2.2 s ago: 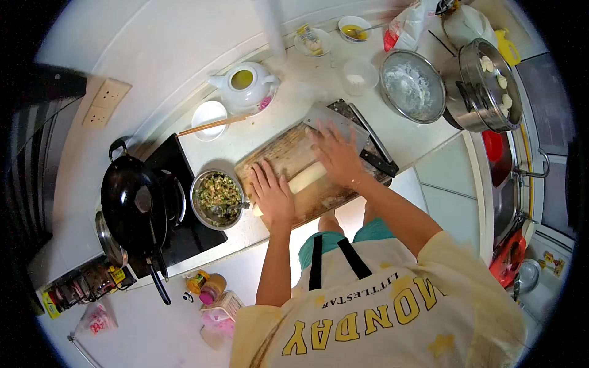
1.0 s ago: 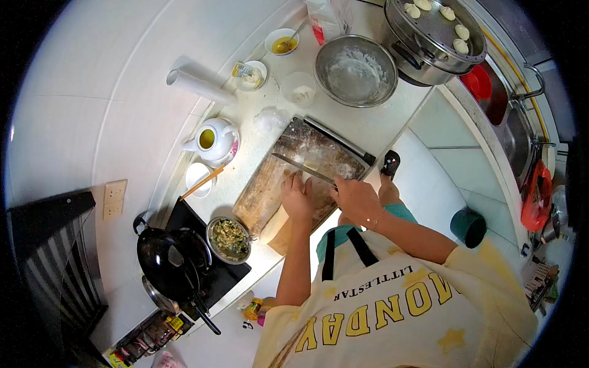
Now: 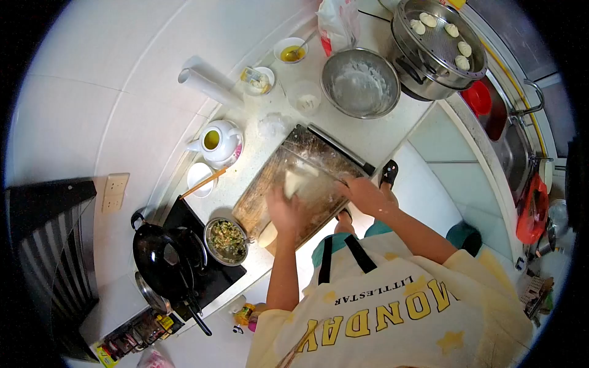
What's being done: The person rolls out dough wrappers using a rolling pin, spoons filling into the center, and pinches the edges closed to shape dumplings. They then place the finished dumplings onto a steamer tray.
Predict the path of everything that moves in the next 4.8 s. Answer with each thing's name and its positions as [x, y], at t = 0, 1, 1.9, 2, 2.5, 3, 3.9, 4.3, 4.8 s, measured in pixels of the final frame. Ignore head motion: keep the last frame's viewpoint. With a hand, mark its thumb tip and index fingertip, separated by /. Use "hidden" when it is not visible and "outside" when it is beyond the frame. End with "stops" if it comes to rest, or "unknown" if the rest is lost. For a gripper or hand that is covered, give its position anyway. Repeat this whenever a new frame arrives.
cleaver with black handle: [322, 171] [364, 132] stops
steel rolling pin: [341, 149] [336, 140] [344, 145] [336, 149] [316, 159] [326, 173] [345, 150] [318, 149] [317, 171]
small dough piece (dumpling wrapper): [312, 168] hidden hidden [312, 174] [314, 174] [318, 180] [306, 164] [306, 164] [313, 182]
left hand: [295, 196]/[283, 179] [342, 178]/[322, 161] [328, 186]/[324, 174] [316, 188]/[310, 180] [299, 155]/[278, 142] [326, 185]/[304, 170] [333, 182]/[325, 177] [309, 181]/[305, 168] [304, 179]/[287, 166]
right hand: [338, 189]/[348, 186] [353, 156]/[350, 142] [355, 153]/[357, 140] [347, 154]/[349, 140] [314, 157]/[307, 136] [344, 188]/[334, 170] [361, 160]/[351, 144] [334, 154]/[317, 140] [324, 176]/[311, 157]

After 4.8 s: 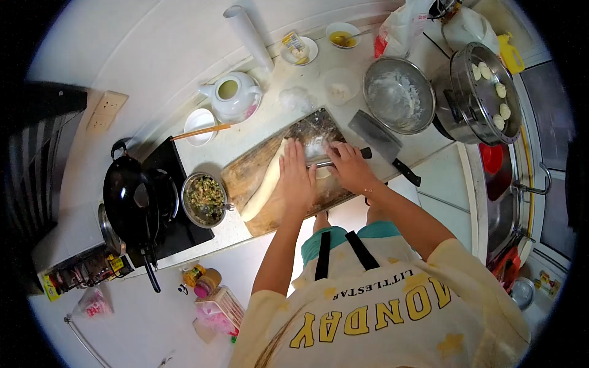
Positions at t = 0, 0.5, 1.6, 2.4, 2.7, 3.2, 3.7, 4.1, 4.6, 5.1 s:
steel rolling pin: [329, 162] [333, 175] [354, 151] [325, 176] [332, 185] [371, 153] [359, 152] stops
small dough piece (dumpling wrapper): [321, 171] [322, 168] [303, 160] [313, 169] [316, 174] [327, 178] [345, 183] [287, 234] [212, 262] [193, 260]
left hand: [312, 164]/[300, 145] [327, 196]/[312, 174] [305, 173]/[306, 163] [320, 197]/[307, 175] [310, 183]/[304, 168] [325, 177]/[318, 166] [327, 184]/[327, 179] [271, 233]/[277, 227] [214, 258]/[217, 246] [199, 254]/[198, 247]
right hand: [331, 169]/[326, 146] [337, 195]/[339, 167] [365, 168]/[366, 154] [336, 193]/[328, 169] [340, 189]/[331, 176] [375, 170]/[378, 153] [338, 164]/[326, 168] [278, 222]/[276, 216] [213, 224]/[217, 212] [210, 217]/[213, 204]

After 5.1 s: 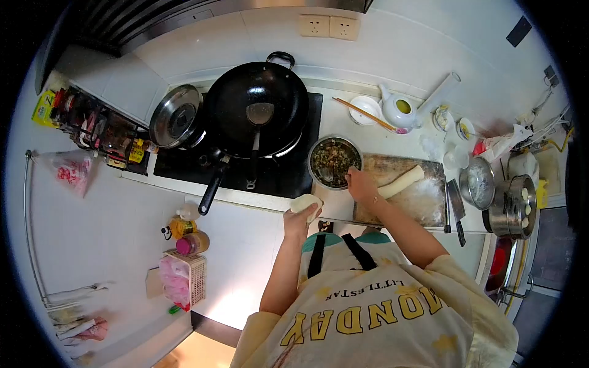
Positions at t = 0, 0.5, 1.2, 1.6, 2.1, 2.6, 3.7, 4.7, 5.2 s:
small dough piece (dumpling wrapper): [306, 205] [306, 208] [312, 210] [314, 207] [310, 193] [325, 170] [314, 169] [403, 195] [416, 206]
left hand: [314, 203]/[310, 197] [308, 210]/[307, 198] [312, 214]/[309, 201] [308, 207]/[312, 198] [297, 189]/[308, 181] [309, 168]/[322, 158] [300, 167]/[309, 155] [396, 186]/[402, 185] [417, 197]/[412, 197]
right hand: [346, 179]/[352, 171] [348, 194]/[344, 175] [349, 193]/[343, 176] [354, 199]/[350, 187] [353, 176]/[348, 181] [364, 183]/[358, 175] [357, 184]/[353, 179] [411, 190]/[404, 188] [421, 199]/[420, 198]

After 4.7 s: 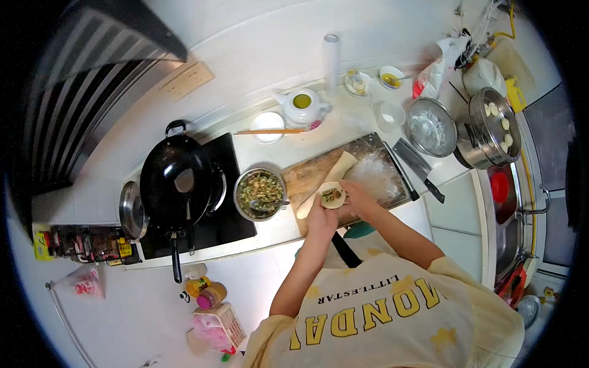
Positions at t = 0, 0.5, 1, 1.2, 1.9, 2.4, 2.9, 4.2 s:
small dough piece (dumpling wrapper): [331, 195] [360, 194] [360, 193] stops
left hand: [316, 192]/[326, 185] [354, 185]/[352, 187] [352, 188]/[352, 187] [354, 186]/[353, 185] [354, 183]/[350, 182] [351, 187]/[348, 186] [354, 185]/[351, 182] [353, 185]/[351, 182]
right hand: [336, 187]/[332, 185] [362, 184]/[362, 183] [362, 184]/[361, 180] [361, 185]/[361, 180] [360, 182]/[360, 179] stops

